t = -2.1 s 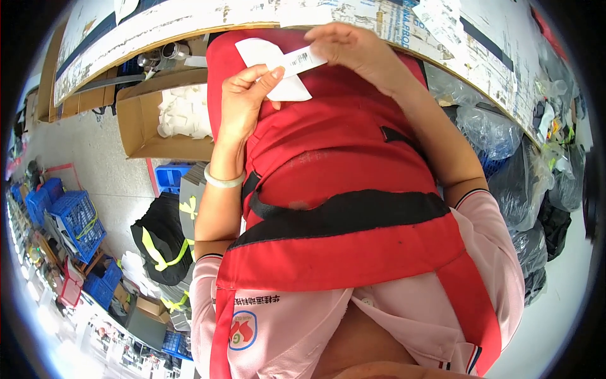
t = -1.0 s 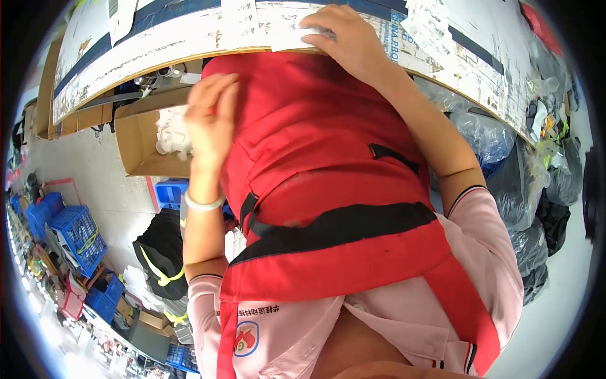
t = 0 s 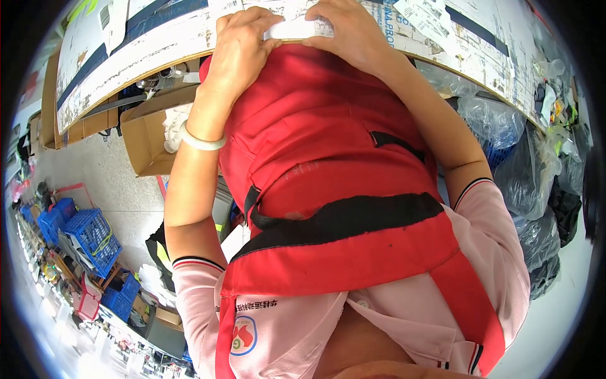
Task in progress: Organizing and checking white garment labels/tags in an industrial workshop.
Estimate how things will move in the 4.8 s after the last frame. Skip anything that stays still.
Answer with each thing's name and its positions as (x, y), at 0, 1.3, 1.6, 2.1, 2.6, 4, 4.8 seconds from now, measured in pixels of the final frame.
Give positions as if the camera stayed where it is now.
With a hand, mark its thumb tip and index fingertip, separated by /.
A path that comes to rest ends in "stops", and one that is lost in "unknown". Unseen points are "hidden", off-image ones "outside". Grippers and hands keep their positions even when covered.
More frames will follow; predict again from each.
white barcode label: (296, 29) (279, 33) (265, 32) (265, 32) (265, 32) (265, 32) hidden
white label backing sheet: (227, 9) (227, 9) (227, 9) (209, 49) (247, 99) (261, 116) (268, 100)
clear barcode sticker: hidden hidden hidden hidden (245, 60) (270, 83) (293, 30)
clear barcode sticker: hidden hidden hidden hidden (248, 76) (273, 100) (276, 79)
left hand: (278, 39)/(282, 20) (260, 81)/(262, 66) (263, 79)/(265, 68) (211, 77)/(237, 68) (256, 91)/(271, 89) (273, 88)/(274, 82) (261, 82)/(266, 78)
right hand: (311, 39)/(314, 17) (309, 40)/(305, 22) (268, 39)/(260, 20) (242, 68)/(238, 65) (283, 75)/(279, 73) (292, 69)/(287, 75) (309, 28)/(307, 31)

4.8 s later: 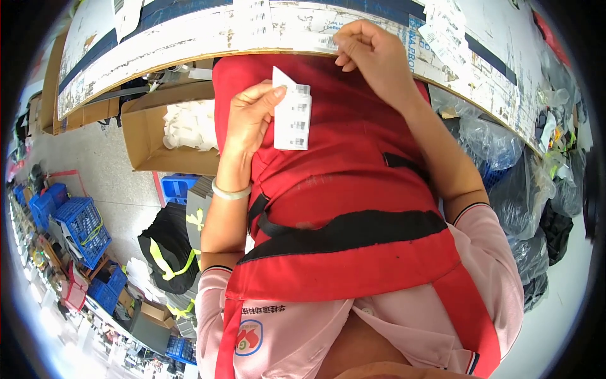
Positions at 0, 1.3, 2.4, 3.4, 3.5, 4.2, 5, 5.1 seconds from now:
white label backing sheet: (292, 114) (283, 113) (281, 113) (280, 112) (280, 113) (277, 113) (275, 115) (273, 116)
clump of white barcode labels: (445, 33) (445, 33) (445, 33) (445, 33) (445, 33) (441, 43) (443, 50) (452, 53)
clear barcode sticker: (320, 42) (313, 40) (310, 39) (450, 53) (450, 51) hidden hidden hidden
clear barcode sticker: (295, 90) (283, 81) (282, 82) (282, 80) (281, 81) (276, 79) (274, 79) (271, 80)
clear barcode sticker: (294, 107) (283, 98) (281, 98) hidden hidden hidden hidden hidden
clear barcode sticker: (293, 125) (285, 116) (283, 115) hidden hidden hidden hidden hidden
clear barcode sticker: (292, 142) (285, 131) (283, 131) hidden hidden hidden hidden hidden
left hand: (281, 90)/(285, 87) (266, 85)/(274, 82) (265, 86)/(274, 83) (263, 85)/(271, 82) (262, 86)/(269, 83) (260, 86)/(265, 84) stops
right hand: (337, 43)/(334, 46) (334, 37)/(336, 43) (330, 37)/(332, 43) (445, 55)/(459, 55) (451, 52)/(465, 49) (435, 25)/(435, 25) (428, 24)/(429, 22) (444, 27)/(445, 25)

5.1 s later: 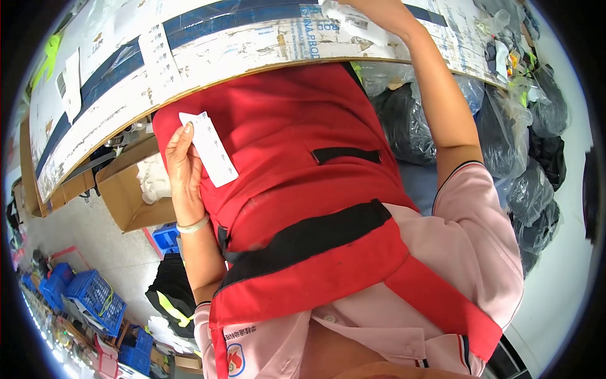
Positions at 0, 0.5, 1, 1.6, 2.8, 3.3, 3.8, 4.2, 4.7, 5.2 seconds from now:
clump of white barcode labels: (353, 21) (338, 3) stops
clear barcode sticker: (199, 117) (199, 118) (213, 124) (204, 136) (217, 69) (218, 69) (213, 70) (252, 54) (363, 23) hidden
clear barcode sticker: hidden hidden (218, 140) hidden (211, 134) (212, 134) (211, 134) (209, 135) (207, 136) (204, 137)
left hand: (187, 128)/(193, 123) (188, 127)/(193, 121) (201, 132)/(202, 125) (184, 114)/(197, 117) (189, 116)/(200, 117) (190, 116)/(200, 116) (189, 116)/(199, 118) (179, 121)/(189, 118) (172, 129)/(182, 121) (166, 127)/(174, 113)
right hand: (336, 0)/outside (391, 19)/(385, 12) (224, 113)/(220, 113) (215, 127)/(213, 125) (231, 57)/(235, 61) (231, 57)/(235, 61) (227, 59)/(232, 62) (270, 41)/(270, 44) (364, 26)/(375, 19) (224, 140)/(227, 142)

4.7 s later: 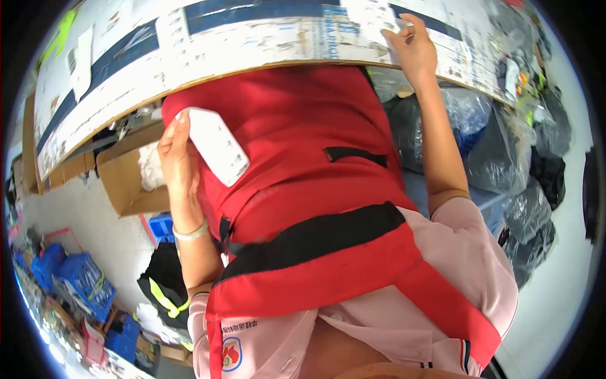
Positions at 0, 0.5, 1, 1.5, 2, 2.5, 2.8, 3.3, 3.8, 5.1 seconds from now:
white label backing sheet: (218, 145) (221, 137) (233, 134) (236, 134) (237, 134) (236, 134) (237, 135) (236, 134) (229, 135) (236, 126)
clear barcode sticker: (219, 126) (218, 128) (228, 124) (243, 60) (237, 59) (234, 58) (233, 59) (233, 58) (391, 41) hidden
clear barcode sticker: (229, 141) (230, 143) (232, 134) (233, 127) (234, 126) (234, 127) (234, 127) (232, 126) (223, 126) (238, 60)
clear barcode sticker: (236, 154) (238, 155) (243, 138) (244, 138) (244, 138) (243, 139) (243, 139) (242, 138) (234, 138) (244, 128)
clear barcode sticker: (242, 167) (245, 166) (250, 150) (254, 152) (254, 151) (252, 152) (253, 152) (252, 152) (243, 152) (256, 141)
left hand: (184, 116)/(194, 109) (179, 113)/(189, 100) (236, 131)/(234, 116) (207, 107)/(226, 107) (213, 108)/(226, 107) (215, 110)/(225, 106) (216, 112)/(225, 107) (214, 109)/(225, 106) (210, 121)/(214, 107) (213, 106)/(229, 109)
right hand: (384, 33)/(395, 27) (237, 133)/(240, 134) (238, 109)/(239, 108) (255, 51)/(256, 53) (251, 48)/(255, 54) (250, 49)/(254, 53) (249, 50)/(253, 54) (247, 50)/(254, 55) (390, 32)/(395, 35) (255, 47)/(256, 55)

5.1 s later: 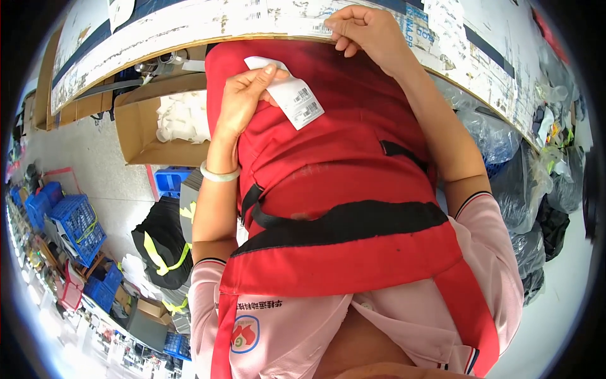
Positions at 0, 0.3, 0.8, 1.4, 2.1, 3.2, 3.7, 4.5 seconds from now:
white label backing sheet: (289, 93) (290, 93) (289, 94) (288, 94) (288, 94) (276, 81) (281, 91) (282, 92)
clear barcode sticker: (314, 27) (308, 26) (304, 25) (301, 26) (448, 59) hidden hidden hidden
clear barcode sticker: (296, 98) (298, 98) (297, 99) (295, 99) (295, 97) (305, 54) (304, 28) (302, 28)
clear barcode sticker: (306, 114) (308, 114) (307, 115) (305, 115) (303, 114) (302, 84) (294, 111) (294, 110)
left hand: (270, 66)/(284, 74) (276, 71)/(285, 75) (277, 74)/(285, 75) (276, 73)/(284, 73) (285, 91)/(288, 76) (265, 70)/(285, 83) (272, 70)/(286, 81) (276, 73)/(287, 80)
right hand: (337, 20)/(334, 28) (326, 21)/(326, 26) (325, 19)/(327, 26) (320, 21)/(323, 28) (454, 54)/(462, 58) (322, 52)/(317, 52) (325, 19)/(328, 26) (321, 20)/(324, 26)

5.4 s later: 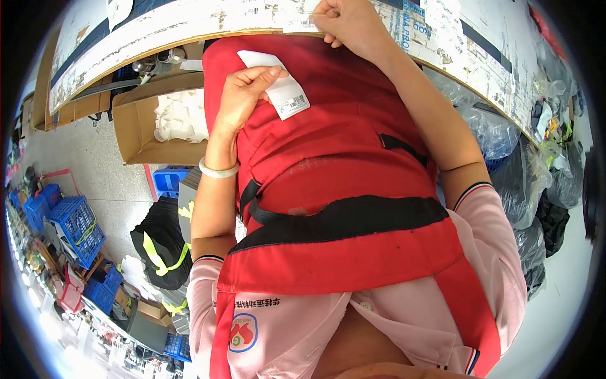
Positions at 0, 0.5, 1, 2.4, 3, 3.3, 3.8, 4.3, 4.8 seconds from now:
clear barcode sticker: (300, 23) (349, 26) (442, 56) hidden hidden hidden hidden hidden hidden
clear barcode sticker: (292, 104) (294, 102) (305, 99) (306, 23) stops
left hand: (275, 69)/(285, 74) (273, 70)/(283, 74) (291, 95)/(294, 76) (275, 67)/(290, 76) (277, 70)/(289, 73) stops
right hand: (317, 16)/(322, 23) (374, 23)/(369, 23) (444, 50)/(455, 48) (328, 13)/(329, 20) (319, 13)/(322, 20) (318, 15)/(321, 21) (317, 16)/(321, 21) (317, 17)/(321, 22) (321, 21)/(323, 22)

